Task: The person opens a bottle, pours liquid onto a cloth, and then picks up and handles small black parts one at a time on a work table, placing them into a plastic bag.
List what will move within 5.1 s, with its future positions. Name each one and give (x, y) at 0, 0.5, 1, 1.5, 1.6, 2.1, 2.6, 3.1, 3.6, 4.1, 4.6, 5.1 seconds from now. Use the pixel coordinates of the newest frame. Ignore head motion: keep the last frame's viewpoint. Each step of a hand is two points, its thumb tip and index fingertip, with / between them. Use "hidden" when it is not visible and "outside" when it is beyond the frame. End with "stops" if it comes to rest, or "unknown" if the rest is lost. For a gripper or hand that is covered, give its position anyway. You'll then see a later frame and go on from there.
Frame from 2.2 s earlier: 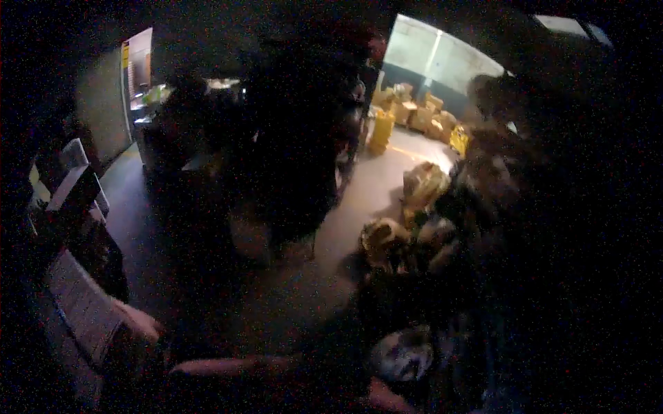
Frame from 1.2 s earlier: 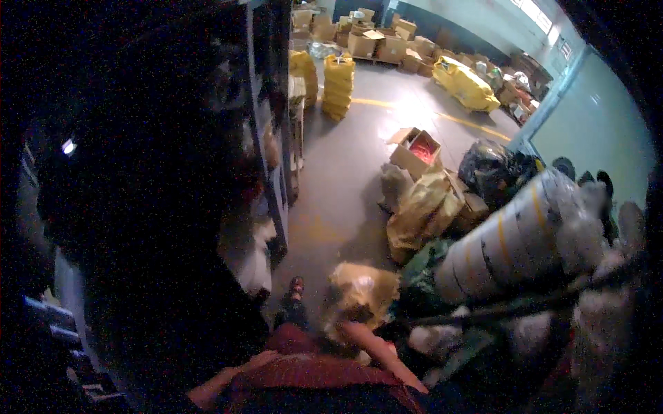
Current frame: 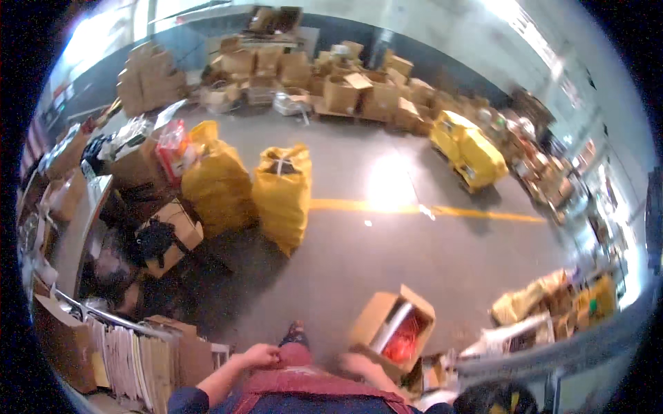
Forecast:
left hand: (278, 358)/(280, 357) (309, 223)/(306, 224) (298, 204)/(291, 193) (292, 205)/(287, 203) (296, 196)/(288, 196) (259, 152)/(258, 158) (197, 135)/(198, 138) (167, 123)/(170, 127) (149, 130)/(149, 132) (105, 144)/(106, 148) (87, 151)/(89, 155) (68, 187)/(67, 192)
right hand: (341, 363)/(341, 359) (374, 292)/(376, 296) (360, 172)/(359, 166) (326, 138)/(326, 140) (316, 135)/(315, 138) (253, 107)/(254, 110) (215, 113)/(215, 115) (185, 107)/(184, 109) (143, 125)/(142, 129) (120, 148)/(120, 152) (78, 146)/(79, 151) (44, 200)/(45, 203)

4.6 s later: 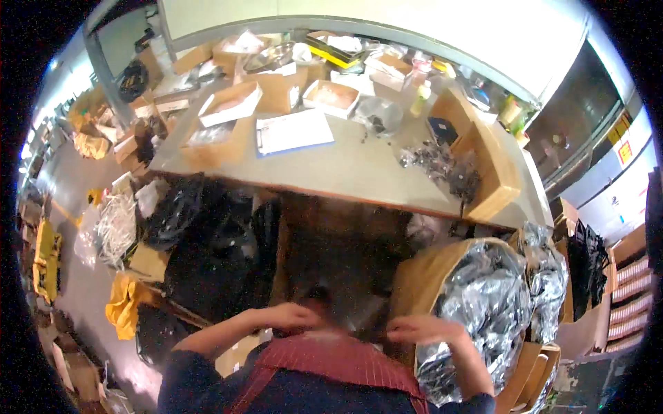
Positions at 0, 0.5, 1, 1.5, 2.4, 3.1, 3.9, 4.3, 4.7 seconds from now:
pale green drink bottle: (420, 100) (420, 100) (420, 100) (422, 90) (408, 79) (413, 117) (430, 123) (432, 130) (433, 133)
white bottle cap: (427, 85) (427, 85) (427, 85) (427, 83) (417, 59) (436, 63) (462, 85) (456, 117) (468, 93)
left hand: (315, 323)/(318, 323) (308, 189)/(308, 184) (317, 176)/(309, 170) (309, 154)/(305, 155) (414, 106)/(401, 84) (402, 125)/(423, 112) (423, 132)/(439, 125) (425, 137)/(443, 130) (428, 141)/(445, 131)
right hand: (394, 340)/(390, 331) (406, 135)/(412, 141) (424, 84)/(432, 89) (423, 83)/(432, 89) (413, 68)/(426, 73) (442, 86)/(437, 71) (464, 106)/(463, 94) (469, 106)/(465, 87) (471, 117)/(468, 99)

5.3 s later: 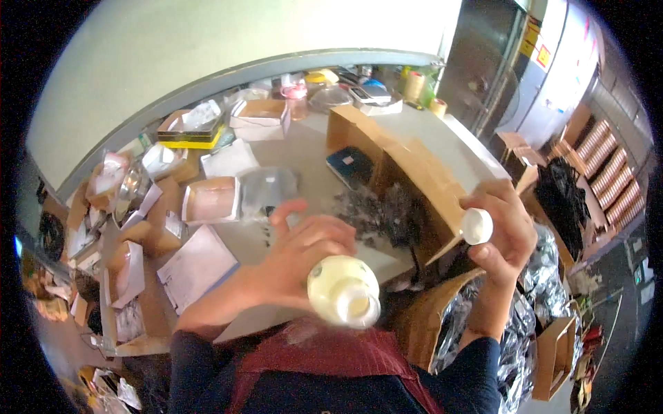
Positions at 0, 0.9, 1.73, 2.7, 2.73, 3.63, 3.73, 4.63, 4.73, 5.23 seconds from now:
pale green drink bottle: (340, 290) (251, 317) (248, 292) (228, 299) (226, 300) (267, 324) (279, 323) (311, 279) (312, 279) (304, 269)
white bottle cap: (477, 226) (493, 240) (477, 248) (469, 253) (469, 253) (449, 252) (448, 251) (332, 261) (332, 261) (319, 242)
left hand: (346, 296)/(349, 258) (242, 259)/(240, 262) (228, 227)/(229, 243) (196, 245)/(202, 232) (195, 245)/(201, 232) (251, 268)/(249, 244) (266, 269)/(261, 245) (310, 309)/(309, 269) (309, 308)/(307, 270) (305, 300)/(304, 271)
right hand: (473, 261)/(468, 201) (496, 257)/(487, 225) (480, 267)/(475, 233) (475, 267)/(465, 239) (474, 268)/(464, 240) (455, 268)/(445, 239) (453, 265)/(443, 238) (351, 268)/(334, 249) (345, 268)/(338, 252) (326, 246)/(328, 235)

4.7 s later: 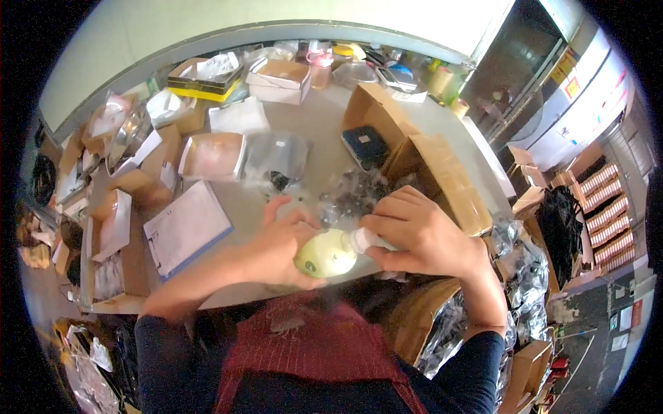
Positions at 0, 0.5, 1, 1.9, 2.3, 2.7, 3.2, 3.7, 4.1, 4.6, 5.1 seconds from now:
pale green drink bottle: (326, 255) (318, 241) (309, 234) (292, 248) (263, 258) (227, 296) (192, 314) (124, 306) (117, 312) (160, 215) (236, 176)
white bottle cap: (365, 239) (348, 215) (336, 208) (293, 227) (255, 252) (215, 278) (163, 312) (108, 278) (110, 290) (155, 162) (266, 120)
crumpled white cloth: (101, 352) (101, 352) (101, 352) (101, 352) (101, 352) (101, 352) (101, 352) (101, 352) (101, 352) (104, 355) (193, 254)
left hand: (319, 285)/(322, 244) (315, 277)/(317, 244) (302, 270)/(308, 240) (286, 280)/(292, 251) (264, 292)/(247, 261) (243, 321)/(220, 296) (210, 335)/(191, 315) (142, 323)/(124, 298) (131, 335)/(108, 307) (104, 367)/(100, 368) (156, 263)/(177, 244)
right hand: (377, 250)/(374, 230) (356, 220)/(360, 209) (332, 207)/(348, 203) (296, 228)/(299, 215) (270, 240)/(279, 233) (214, 281)/(212, 269) (168, 314)/(157, 305) (135, 325)/(117, 286) (126, 332)/(107, 295) (148, 220)/(166, 180) (223, 193)/(246, 146)

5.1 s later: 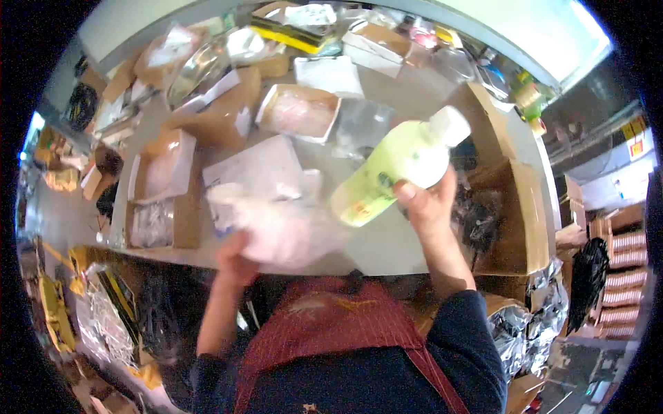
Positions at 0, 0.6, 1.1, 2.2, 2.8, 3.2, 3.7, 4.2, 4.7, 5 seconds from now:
pale green drink bottle: (397, 171) (510, 189) (510, 165) (499, 159) (502, 155) (511, 144) (468, 134) (441, 90) (432, 96) (432, 96)
white bottle cap: (450, 125) (562, 178) (538, 141) (523, 132) (530, 124) (539, 114) (498, 114) (454, 74) (444, 80) (444, 80)
crumpled white cloth: (282, 223) (459, 155) (430, 103) (443, 90) (419, 109) (449, 166) (428, 153) (367, 167) (317, 232) (388, 233)
left hand: (243, 234)/(264, 209) (448, 169)/(454, 159) (437, 122)/(430, 108) (435, 100)/(436, 93) (418, 128)/(419, 126) (439, 153)/(445, 157) (427, 145)/(425, 144) (376, 179)/(357, 169) (343, 264)/(335, 234) (386, 272)/(400, 246)
right hand: (387, 191)/(405, 136) (496, 207)/(515, 186) (504, 180)/(511, 167) (488, 173)/(499, 158) (491, 167)/(502, 153) (504, 158)/(508, 139) (460, 150)/(472, 126) (436, 93)/(448, 88) (446, 120)/(451, 115) (396, 197)/(391, 185)

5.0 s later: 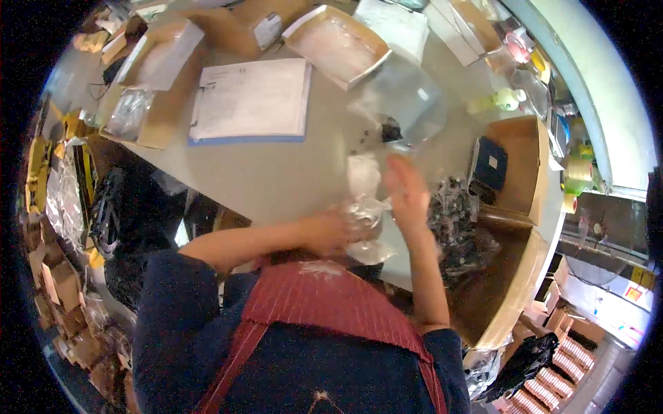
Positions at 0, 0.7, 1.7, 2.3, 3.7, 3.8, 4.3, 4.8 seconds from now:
crumpled white cloth: (365, 210) (167, 216) (84, 160) (80, 173) stops
shallow white cardboard box of small bags: (336, 47) (336, 47) (336, 47) (336, 47) (334, 48) (329, 52) (317, 53) (317, 53)
small clear plastic bag: hidden hidden hidden hidden (333, 47) (330, 50) (316, 114) (298, 180)
left hand: (341, 251)/(370, 231) (165, 223)/(170, 184) (92, 169)/(84, 160) (236, 231)/(248, 225) (318, 68)/(321, 67) (314, 63)/(320, 63) (310, 123)/(308, 114) (291, 184)/(297, 178)
right hand: (392, 178)/(395, 161) (197, 214)/(201, 206) (204, 210)/(209, 199) (294, 262)/(292, 241) (413, 203)/(409, 199) (410, 204)/(406, 201) (358, 194)/(375, 176) (325, 197)/(327, 177)

